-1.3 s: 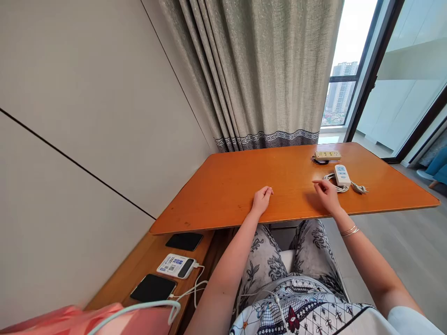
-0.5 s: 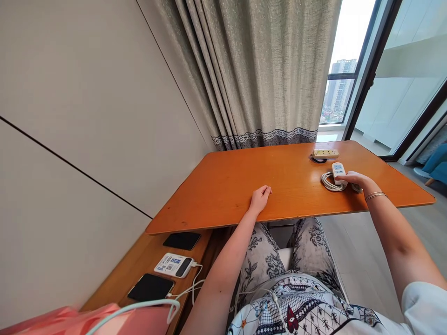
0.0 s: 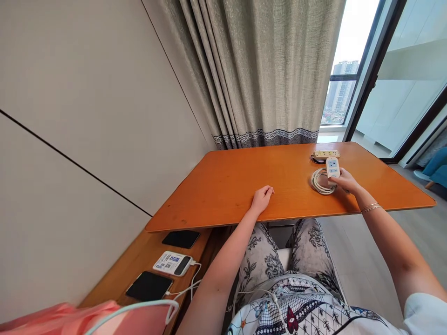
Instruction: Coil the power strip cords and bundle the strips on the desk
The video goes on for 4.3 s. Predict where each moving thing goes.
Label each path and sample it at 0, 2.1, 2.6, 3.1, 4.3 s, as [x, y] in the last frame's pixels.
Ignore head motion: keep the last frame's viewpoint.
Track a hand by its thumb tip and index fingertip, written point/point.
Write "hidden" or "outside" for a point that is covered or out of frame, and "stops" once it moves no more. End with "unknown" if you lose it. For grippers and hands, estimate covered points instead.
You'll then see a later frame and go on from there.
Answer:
white power strip with white cord: hidden [381, 174] [376, 174] [372, 174] [369, 173]
left hand: [272, 188]/[273, 194] [179, 186]/[180, 185] unknown

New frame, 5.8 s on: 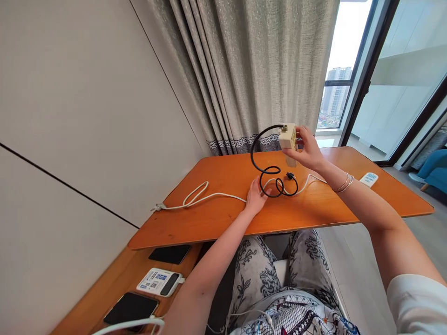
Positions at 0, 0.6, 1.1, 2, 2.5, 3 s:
cream power strip with black cord: [288, 140] [368, 137] [377, 176] [386, 189] stops
left hand: [270, 189]/[260, 177] [234, 152]/[240, 164] unknown
right hand: [282, 149]/[285, 131] [356, 146]/[368, 125] [373, 182]/[374, 168] [385, 192]/[373, 188] [336, 194]/[331, 178] [277, 199]/[277, 178]

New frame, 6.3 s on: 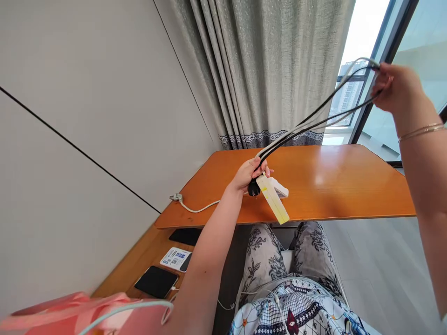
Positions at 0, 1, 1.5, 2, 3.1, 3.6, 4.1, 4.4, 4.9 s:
white power strip with white cord: [279, 189] [274, 194] [297, 199] [292, 198] [285, 193] [286, 192] [288, 191] [289, 193] [278, 201]
cream power strip with black cord: [273, 199] [281, 193] [306, 210] [299, 202] [287, 196] [291, 195] [293, 196] [293, 196] [298, 197]
left hand: [265, 153]/[261, 170] [276, 151]/[273, 166] [292, 159]/[291, 177] [298, 172]/[294, 174] [285, 174]/[285, 165] [290, 171]/[297, 165] [292, 172]/[295, 174] [292, 174]/[296, 173] [295, 157]/[291, 155]

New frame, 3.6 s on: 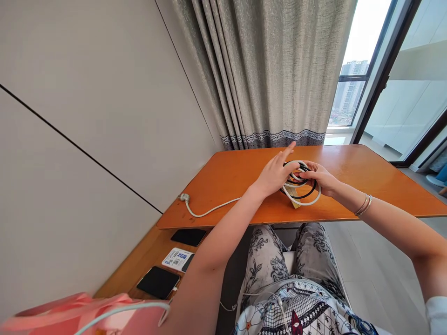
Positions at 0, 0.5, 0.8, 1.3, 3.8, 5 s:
white power strip with white cord: [288, 193] [290, 192] [291, 194] [281, 201] [310, 169] [252, 188]
cream power strip with black cord: [293, 195] [295, 197] [295, 197] [301, 198] [322, 171] [271, 173]
left hand: [292, 172]/[299, 165] [294, 172]/[297, 175] [295, 175]/[299, 174] [298, 157]/[294, 156] [253, 161]/[251, 163] [257, 171]/[255, 166]
right hand: [299, 175]/[296, 165] [300, 171]/[302, 158] [302, 166]/[296, 158] [298, 164]/[292, 154] [348, 107]/[342, 119] [275, 166]/[275, 167]

